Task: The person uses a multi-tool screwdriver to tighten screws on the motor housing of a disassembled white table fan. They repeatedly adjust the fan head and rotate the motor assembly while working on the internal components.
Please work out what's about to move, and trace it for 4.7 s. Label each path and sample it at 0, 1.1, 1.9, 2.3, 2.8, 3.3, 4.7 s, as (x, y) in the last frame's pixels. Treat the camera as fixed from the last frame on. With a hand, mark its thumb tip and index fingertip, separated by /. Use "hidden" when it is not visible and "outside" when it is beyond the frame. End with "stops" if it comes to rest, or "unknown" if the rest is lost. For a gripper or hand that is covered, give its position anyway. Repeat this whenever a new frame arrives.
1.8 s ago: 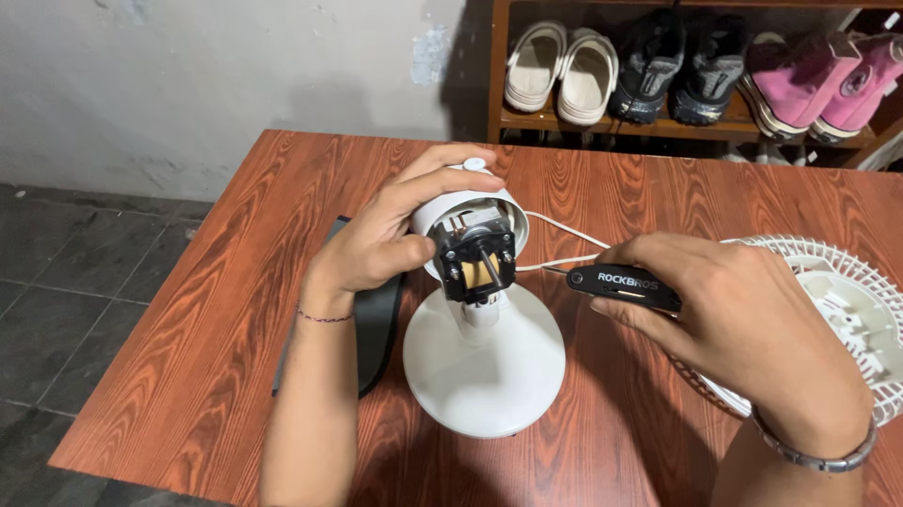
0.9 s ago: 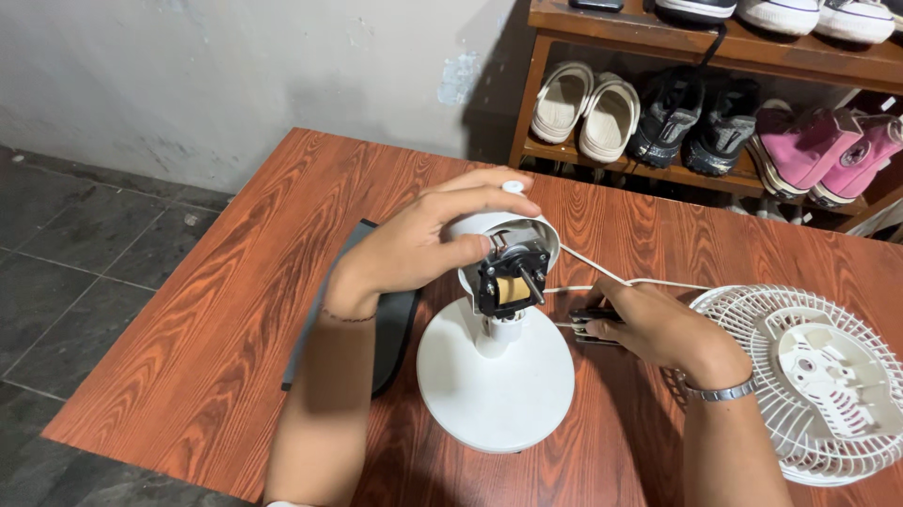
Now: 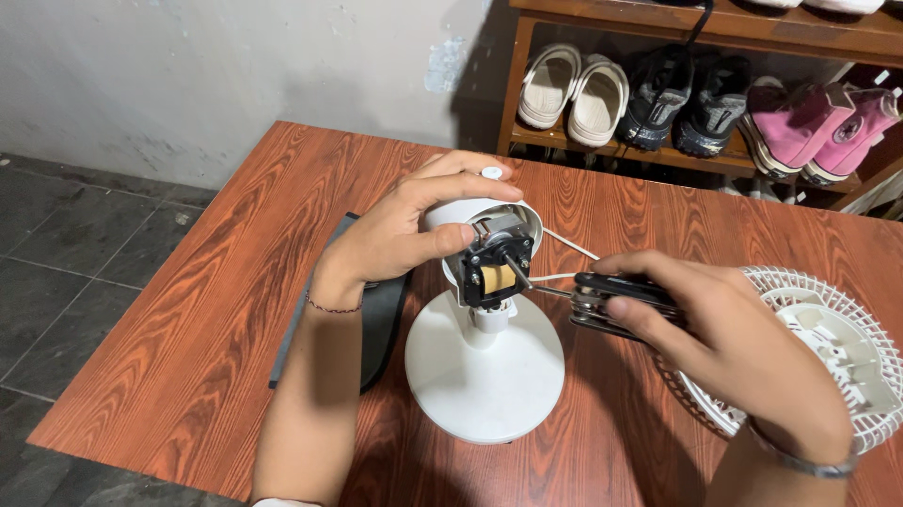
white table fan body with exposed motor: (484, 286) (493, 284) (489, 290) (486, 288) (488, 282) (497, 317) (480, 245)
black folding multi-tool: (626, 306) (619, 323) (658, 288) (568, 271) (586, 256) (618, 255) (602, 269)
left hand: (473, 245)/(510, 199) (312, 150)/(305, 101) (491, 247)/(509, 169) (481, 219)/(504, 161) (484, 214)/(513, 156) (499, 241)/(545, 165) (486, 179)/(462, 131)
right hand: (608, 303)/(598, 271) (588, 340)/(599, 292) (609, 304)/(659, 241) (520, 267)/(547, 233) (538, 246)/(573, 217) (572, 254)/(605, 232) (573, 280)/(587, 229)

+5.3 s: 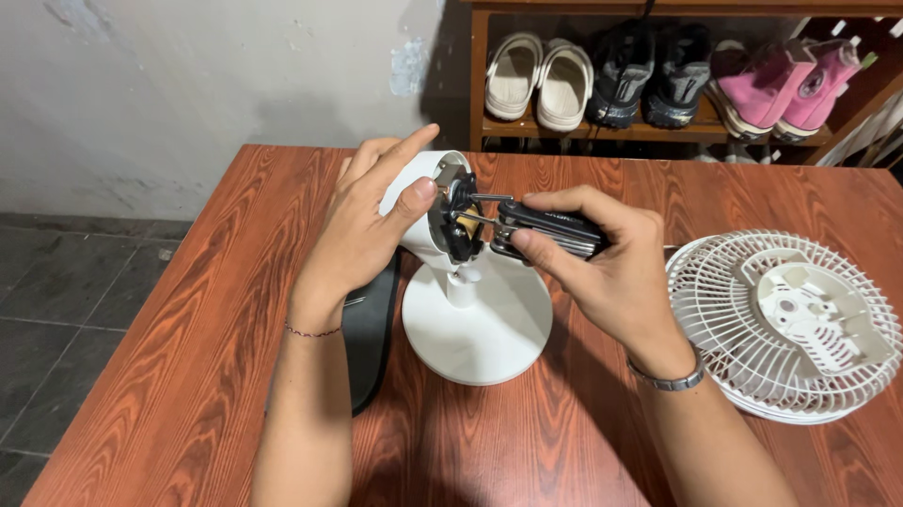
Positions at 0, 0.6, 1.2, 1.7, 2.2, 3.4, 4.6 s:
black folding multi-tool: (550, 232) (546, 233) (525, 245) (536, 236) (544, 231) (539, 232) (537, 236)
left hand: (432, 184)/(429, 131) (442, 192)/(433, 131) (455, 205)/(436, 147) stops
right hand: (520, 237)/(526, 205) (513, 235)/(519, 200) (517, 260)/(507, 215) (502, 272)/(528, 193) (514, 264)/(532, 175) (542, 255)/(537, 187) (554, 250)/(522, 199)

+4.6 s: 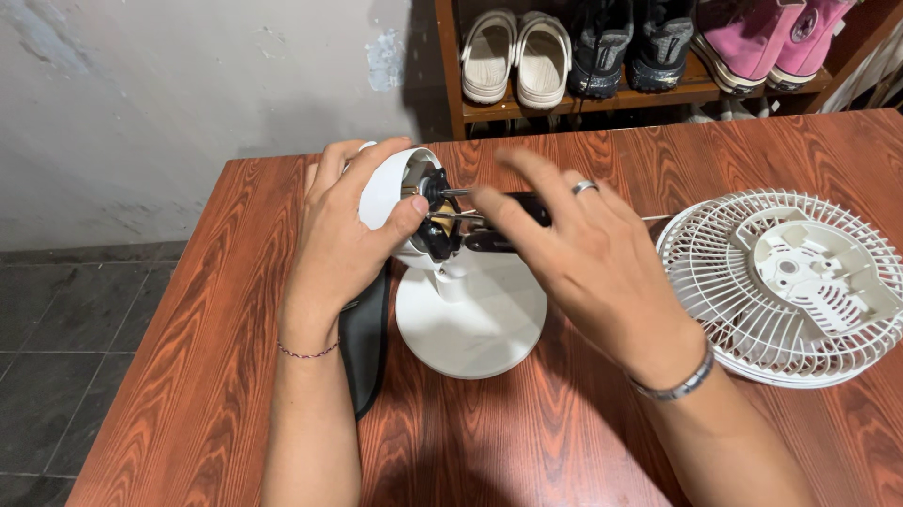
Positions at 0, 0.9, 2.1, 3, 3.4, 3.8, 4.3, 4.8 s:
black folding multi-tool: (511, 225) (511, 241) (508, 226) (500, 233) (519, 215) (523, 211) (516, 213) (522, 223)
right hand: (530, 238)/(490, 189) (483, 275)/(492, 201) (531, 247)/(501, 178) (527, 239)/(509, 202) (495, 257)/(504, 221) (502, 246)/(534, 142) (570, 228)/(539, 152) (522, 245)/(508, 180)

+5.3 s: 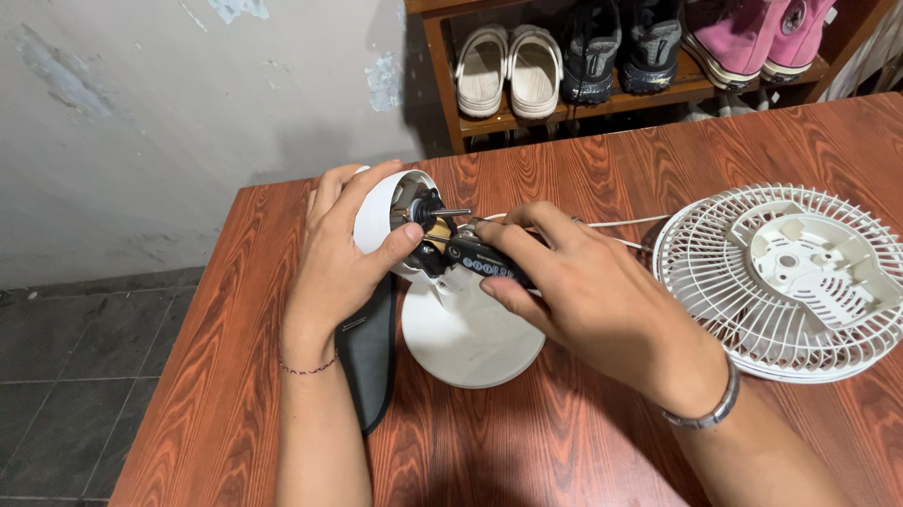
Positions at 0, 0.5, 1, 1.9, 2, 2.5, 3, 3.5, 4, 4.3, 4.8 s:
black folding multi-tool: (491, 256) (497, 242) (497, 241) (488, 242) (494, 235) (493, 255) (492, 256) (510, 244) (554, 253) (557, 274) (558, 280)
left hand: (419, 231)/(395, 169) (422, 233)/(396, 168) (421, 233)/(395, 169) (419, 233)/(393, 168) (419, 233)/(391, 170) (420, 234)/(393, 171) (419, 237)/(394, 171) (417, 233)/(394, 172) (385, 215)/(390, 172) (380, 223)/(390, 176) (388, 220)/(393, 174)
right hand: (486, 291)/(486, 239) (476, 288)/(487, 186) (512, 261)/(481, 229) (507, 268)/(475, 231) (476, 292)/(476, 236) (509, 273)/(472, 236) (519, 284)/(473, 203) (530, 255)/(517, 231) (554, 266)/(570, 235) (566, 295)/(563, 241) (423, 250)/(448, 243)

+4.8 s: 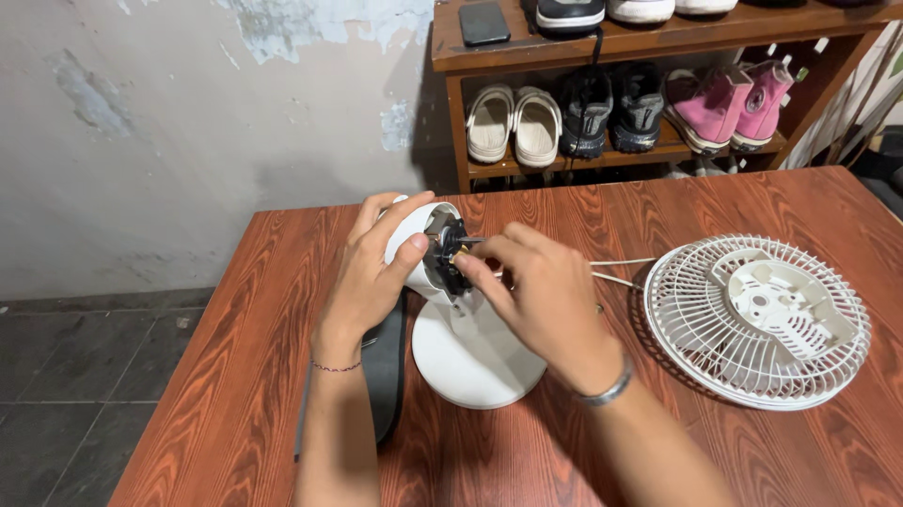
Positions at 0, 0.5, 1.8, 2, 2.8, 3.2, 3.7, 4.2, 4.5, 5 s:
white table fan body with exposed motor: (454, 292) (444, 291) (442, 283) (444, 289) (437, 290) (427, 285) (431, 283) (439, 281) (442, 283) (450, 285)
long thin metal screw: (463, 253) (453, 259) (391, 378) stops
left hand: (425, 236)/(426, 198) (424, 235)/(427, 197) (431, 249)/(426, 193) (434, 255)/(428, 195) (437, 283)/(424, 190) (427, 282)/(415, 187) (432, 282)/(414, 186) (438, 282)/(427, 191) (435, 279)/(427, 191) (440, 269)/(442, 188)
right hand: (457, 263)/(476, 259) (446, 274)/(464, 256) (419, 357)/(417, 344) (452, 289)/(450, 260) (439, 268)/(424, 233) (428, 267)/(419, 238) (432, 267)/(412, 242) (431, 264)/(429, 233) (429, 262)/(428, 232) (454, 255)/(448, 227)

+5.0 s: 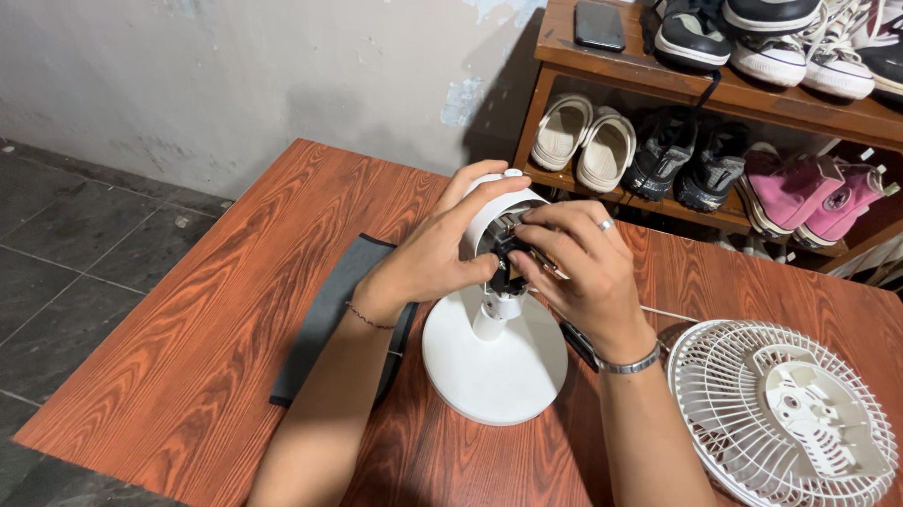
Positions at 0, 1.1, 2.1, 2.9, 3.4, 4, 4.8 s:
white table fan body with exposed motor: (498, 284) (509, 289) (520, 284) (530, 290) (528, 299) (535, 416) (555, 494)
left hand: (490, 264)/(524, 183) (491, 275)/(498, 226) (523, 305)/(493, 215) (512, 275)/(498, 217) (514, 277)/(495, 234) (531, 390)/(508, 348) (546, 472)/(525, 413)
right hand: (512, 256)/(521, 227) (534, 280)/(535, 216) (521, 269)/(534, 209) (532, 264)/(539, 209) (516, 326)/(566, 230) (505, 445)/(526, 386) outside/(555, 471)

